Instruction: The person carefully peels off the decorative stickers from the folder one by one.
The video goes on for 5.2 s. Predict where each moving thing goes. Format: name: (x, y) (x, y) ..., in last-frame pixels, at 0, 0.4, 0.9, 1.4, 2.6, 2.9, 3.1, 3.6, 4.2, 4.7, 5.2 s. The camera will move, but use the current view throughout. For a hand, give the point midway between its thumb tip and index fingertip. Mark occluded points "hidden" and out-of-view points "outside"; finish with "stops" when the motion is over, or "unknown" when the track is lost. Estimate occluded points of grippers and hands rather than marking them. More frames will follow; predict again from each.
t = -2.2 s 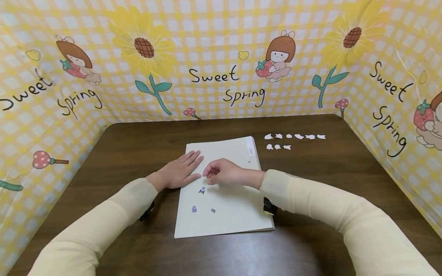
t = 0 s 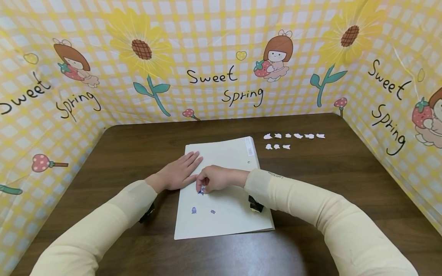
dark purple cartoon sticker: (202, 192) (202, 192) (202, 192) (202, 191) (214, 180) (220, 177) (224, 174) (236, 164) (256, 152) (275, 144) (290, 141)
right hand: (194, 191) (195, 191) (195, 191) (194, 191) (209, 179) (215, 175) (218, 173) (231, 163) (250, 152) (267, 144) (281, 141)

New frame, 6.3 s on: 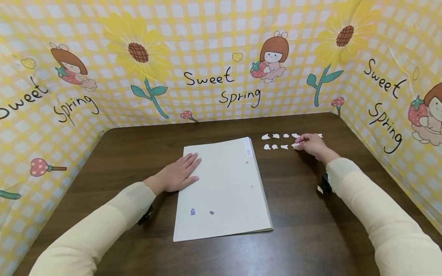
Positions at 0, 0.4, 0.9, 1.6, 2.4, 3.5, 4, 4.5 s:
right hand: (286, 145) (286, 146) (286, 146) (287, 145) (285, 142) (230, 168) (213, 185) (205, 205)

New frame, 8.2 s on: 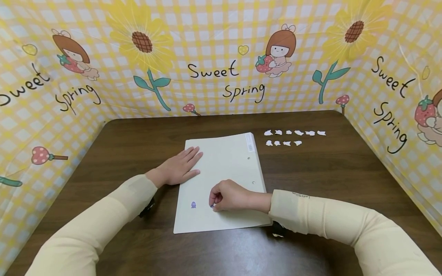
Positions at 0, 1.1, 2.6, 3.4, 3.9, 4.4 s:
tiny purple sticker: (212, 206) (212, 206) (212, 206) (212, 207) (214, 204) (218, 197)
right hand: (206, 206) (206, 207) (205, 207) (207, 206) (209, 202) (213, 195)

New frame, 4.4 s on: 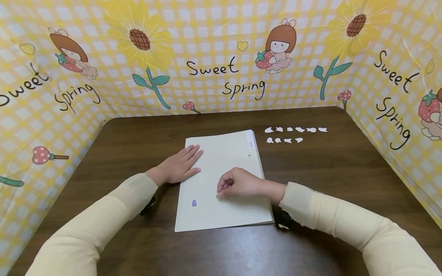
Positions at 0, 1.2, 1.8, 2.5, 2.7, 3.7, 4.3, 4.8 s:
tiny purple sticker: (218, 195) (260, 151) (286, 139) (305, 136) (308, 137) stops
right hand: (213, 194) (252, 152) (278, 139) (296, 136) (297, 136) stops

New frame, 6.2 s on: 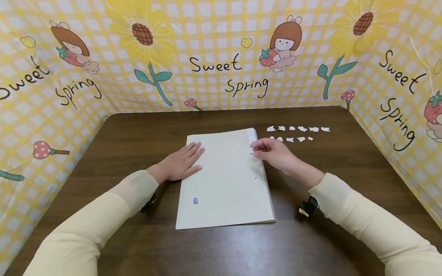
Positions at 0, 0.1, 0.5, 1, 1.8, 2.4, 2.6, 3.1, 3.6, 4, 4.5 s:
right hand: (244, 150) (239, 153) (219, 166) (199, 187) (189, 197) (188, 201) stops

